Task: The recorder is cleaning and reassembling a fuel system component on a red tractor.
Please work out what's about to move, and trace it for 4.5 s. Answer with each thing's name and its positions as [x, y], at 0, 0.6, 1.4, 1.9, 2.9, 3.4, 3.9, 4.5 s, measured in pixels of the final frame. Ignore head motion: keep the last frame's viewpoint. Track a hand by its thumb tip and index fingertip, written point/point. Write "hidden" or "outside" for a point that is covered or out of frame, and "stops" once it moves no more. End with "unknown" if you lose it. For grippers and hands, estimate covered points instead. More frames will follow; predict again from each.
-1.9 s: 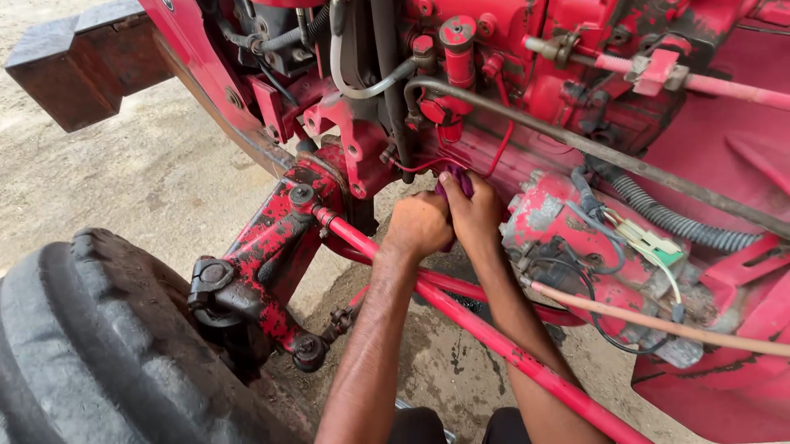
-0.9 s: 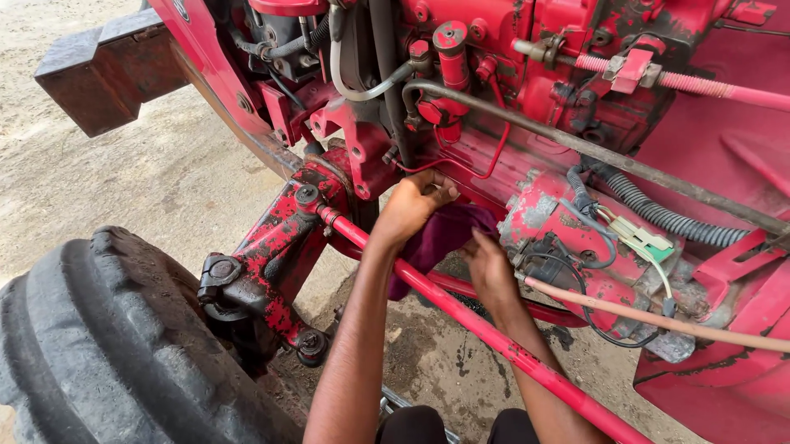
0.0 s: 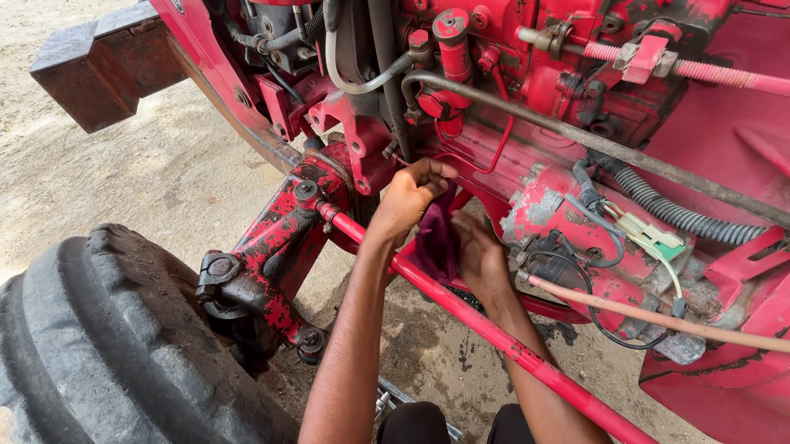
purple cloth rag: [436, 237] [448, 243] [427, 196] [429, 202] [429, 203] [433, 156] [427, 159] [434, 140]
left hand: [442, 182]/[450, 173] [421, 155]/[419, 146] [418, 132]/[424, 146] [420, 136]/[423, 156] [419, 135]/[421, 154] [403, 125]/[414, 131] [404, 126]/[411, 137] [393, 118]/[418, 138]
right hand: [471, 221]/[454, 214] [475, 215]/[449, 216] [453, 150]/[435, 132] [452, 151]/[433, 138] [453, 150]/[432, 137] [456, 116]/[435, 103] [457, 113]/[430, 102] [421, 132]/[444, 120]

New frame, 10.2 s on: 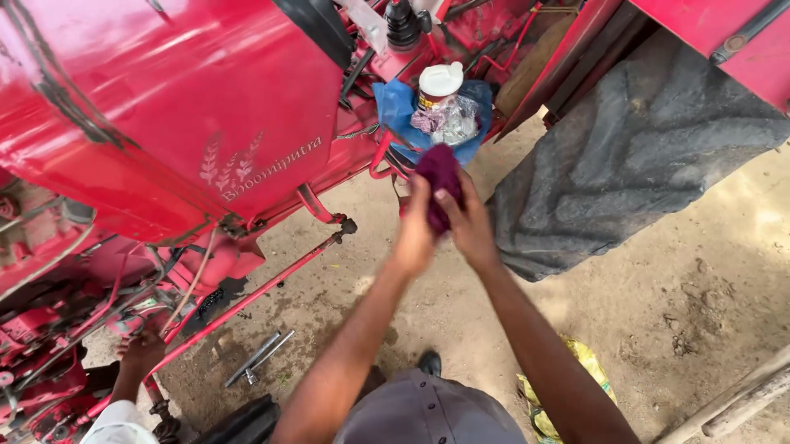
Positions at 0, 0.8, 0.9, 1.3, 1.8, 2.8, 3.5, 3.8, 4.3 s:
purple cloth rag: [439, 183] [430, 202] [418, 202] [424, 183] [415, 150] [387, 165] [394, 122] [449, 203] [421, 150]
left hand: [414, 179]/[447, 174] [446, 172]/[471, 182] [432, 162]/[462, 183] [431, 217]/[427, 217] [434, 223]/[449, 191] [409, 165]/[405, 138] [382, 118]/[399, 108] [445, 187]/[449, 198] [418, 150]/[421, 123]
right hand: [449, 188]/[449, 163] [460, 194]/[431, 182] [456, 188]/[431, 183] [396, 174]/[403, 159] [400, 169]/[400, 146] [429, 173]/[405, 159] [454, 173]/[416, 145] [453, 151]/[463, 124] [461, 142]/[435, 130]

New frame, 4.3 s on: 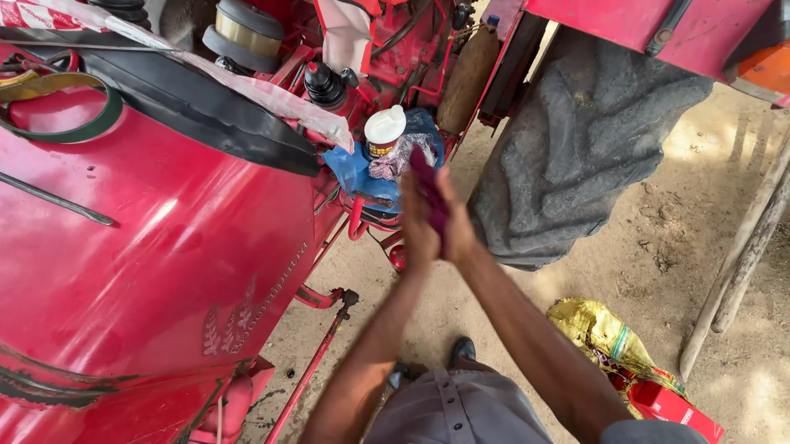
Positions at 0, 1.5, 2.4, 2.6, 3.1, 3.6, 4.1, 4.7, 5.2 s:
purple cloth rag: [430, 195] [548, 288] [381, 249] [381, 249] [381, 249] [381, 249] [381, 249] [381, 249] [329, 262]
clear plastic bag of parts: [401, 158] [401, 158] [393, 210] [405, 210] [414, 206] [339, 209] [314, 192] [338, 145] [324, 166]
white plastic bottle with label: [384, 130] [384, 130] [384, 130] [384, 130] [384, 130] [384, 130] [343, 176] [395, 152] [374, 161]
left hand: [421, 196]/[409, 172] [536, 300]/[554, 286] [388, 232]/[366, 220] [386, 233]/[377, 233] [398, 228]/[392, 227] [350, 227]/[336, 221] [328, 222]/[314, 221] [368, 190]/[361, 172] [367, 262]/[361, 251]
right hand: [455, 172]/[421, 172] [411, 250]/[403, 230] [430, 226]/[422, 211] [445, 220]/[435, 205] [466, 214]/[455, 194] [379, 217]/[374, 212] [357, 175]/[355, 165] [403, 143]/[415, 142] [381, 156]/[388, 134]

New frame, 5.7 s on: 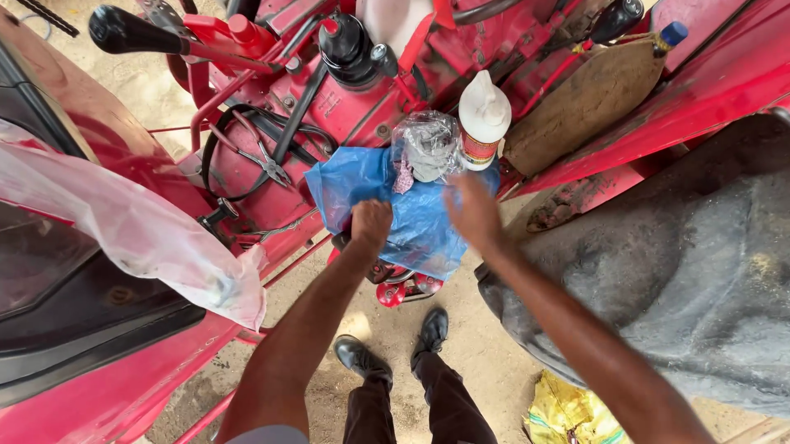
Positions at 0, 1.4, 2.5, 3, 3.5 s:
purple cloth rag: [349, 234] [418, 213] [416, 213] [415, 218] [418, 194]
blue plastic tool bag: [405, 216] [429, 166] [457, 197] [450, 200] [464, 172]
left hand: [379, 214]/[377, 206] [413, 182]/[413, 180] [415, 185]/[413, 173] [412, 187]/[413, 181] [433, 159]/[426, 153]
right hand: [443, 195]/[447, 180] [453, 242]/[443, 243] [445, 246]/[428, 230] [446, 234]/[434, 210] [438, 229]/[437, 215]

